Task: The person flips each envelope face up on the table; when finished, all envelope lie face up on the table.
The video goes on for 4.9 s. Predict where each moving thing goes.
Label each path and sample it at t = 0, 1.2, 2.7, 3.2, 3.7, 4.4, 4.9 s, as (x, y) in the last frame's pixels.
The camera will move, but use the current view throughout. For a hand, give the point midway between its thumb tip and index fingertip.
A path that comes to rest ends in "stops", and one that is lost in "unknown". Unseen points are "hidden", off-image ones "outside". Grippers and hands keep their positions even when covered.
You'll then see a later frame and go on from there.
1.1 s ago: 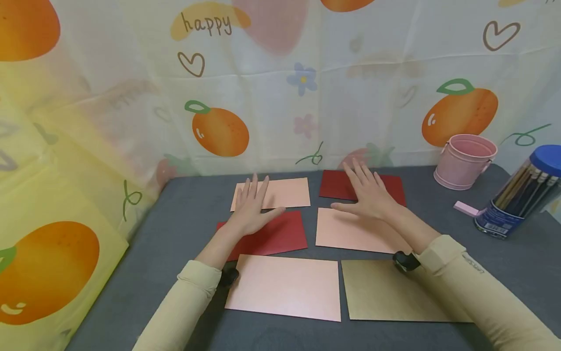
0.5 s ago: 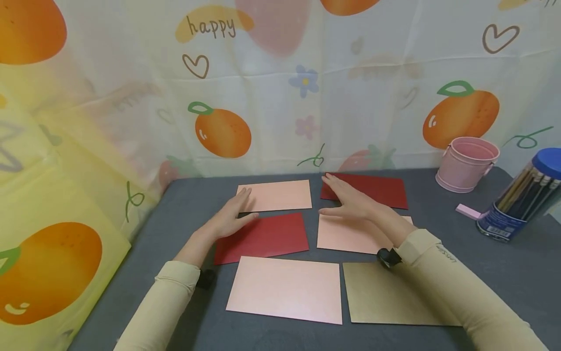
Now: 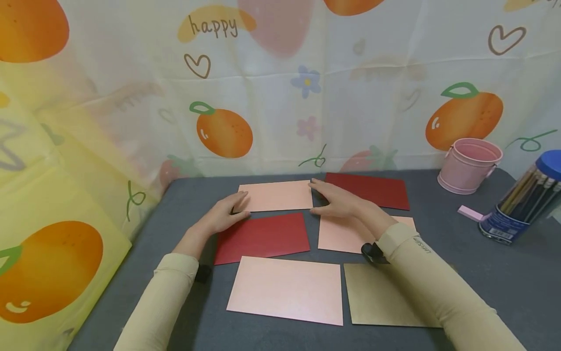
left hand: (244, 203) (240, 204) (240, 205) (240, 207) (239, 205) (234, 195) (228, 189)

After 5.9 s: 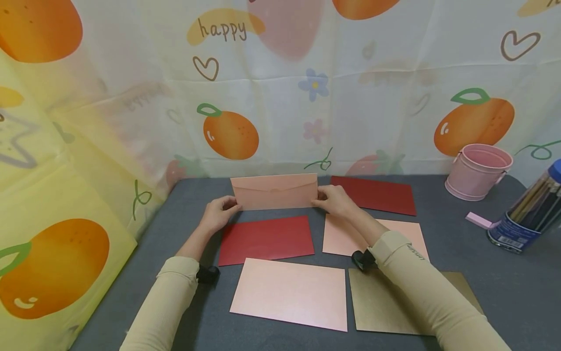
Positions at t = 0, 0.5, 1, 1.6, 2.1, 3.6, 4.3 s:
left hand: (236, 204) (234, 201) (228, 194) (227, 195) (226, 197) (230, 202) (237, 208)
right hand: (307, 201) (307, 202) (302, 195) (300, 191) (299, 193) (299, 195) (299, 199)

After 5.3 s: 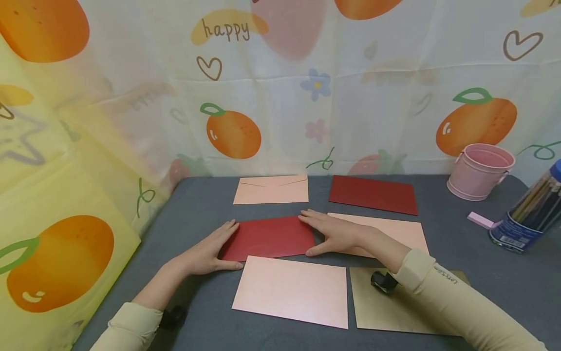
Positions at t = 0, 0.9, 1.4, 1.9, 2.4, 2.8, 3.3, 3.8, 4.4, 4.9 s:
red envelope: (269, 239) (269, 239) (270, 236) (270, 227) (270, 222) (268, 221) (267, 223) (265, 223) (265, 221) (265, 216)
right hand: (297, 234) (298, 237) (299, 237) (300, 230) (301, 222) (302, 216) (302, 215) (305, 220) (303, 229) (305, 227)

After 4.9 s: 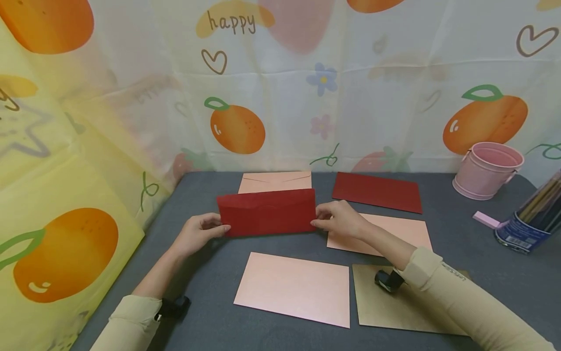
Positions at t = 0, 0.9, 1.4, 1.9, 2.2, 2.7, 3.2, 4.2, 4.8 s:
left hand: (224, 226) (223, 219) (224, 223) (224, 224) (223, 225) (224, 226) (231, 231) (256, 282) (255, 283)
right hand: (309, 224) (307, 219) (307, 222) (305, 221) (304, 220) (304, 220) (309, 221) (320, 287) (325, 297)

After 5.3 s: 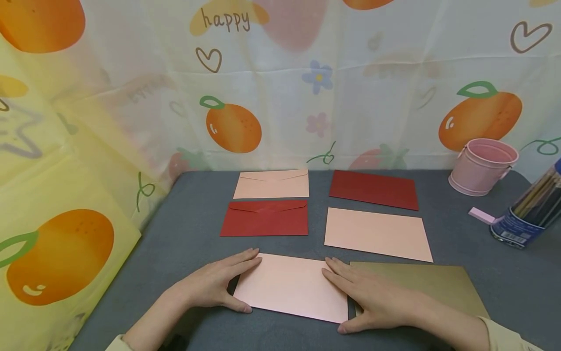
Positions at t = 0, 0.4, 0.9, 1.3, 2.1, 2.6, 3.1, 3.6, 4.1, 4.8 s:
pink envelope: (293, 288) (292, 286) (291, 276) (290, 269) (289, 254) (283, 248) (271, 253) (263, 260) (258, 266) (257, 268)
left hand: (252, 282) (251, 281) (250, 274) (247, 267) (240, 258) (233, 249) (223, 246) (216, 253) (210, 258) (210, 258)
right hand: (322, 297) (323, 295) (322, 278) (325, 271) (330, 264) (326, 260) (313, 256) (308, 259) (304, 265) (304, 265)

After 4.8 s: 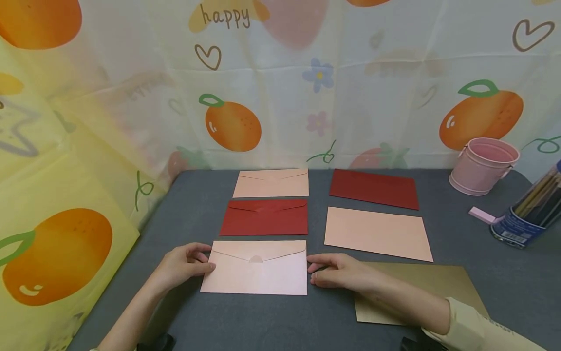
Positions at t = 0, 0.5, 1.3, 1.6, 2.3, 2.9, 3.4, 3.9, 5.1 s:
left hand: (210, 258) (212, 256) (272, 233) (295, 226) (327, 194) (337, 188) unknown
right hand: (304, 265) (309, 266) (340, 242) (359, 226) (388, 196) (393, 194) (393, 195) (393, 196) (395, 189)

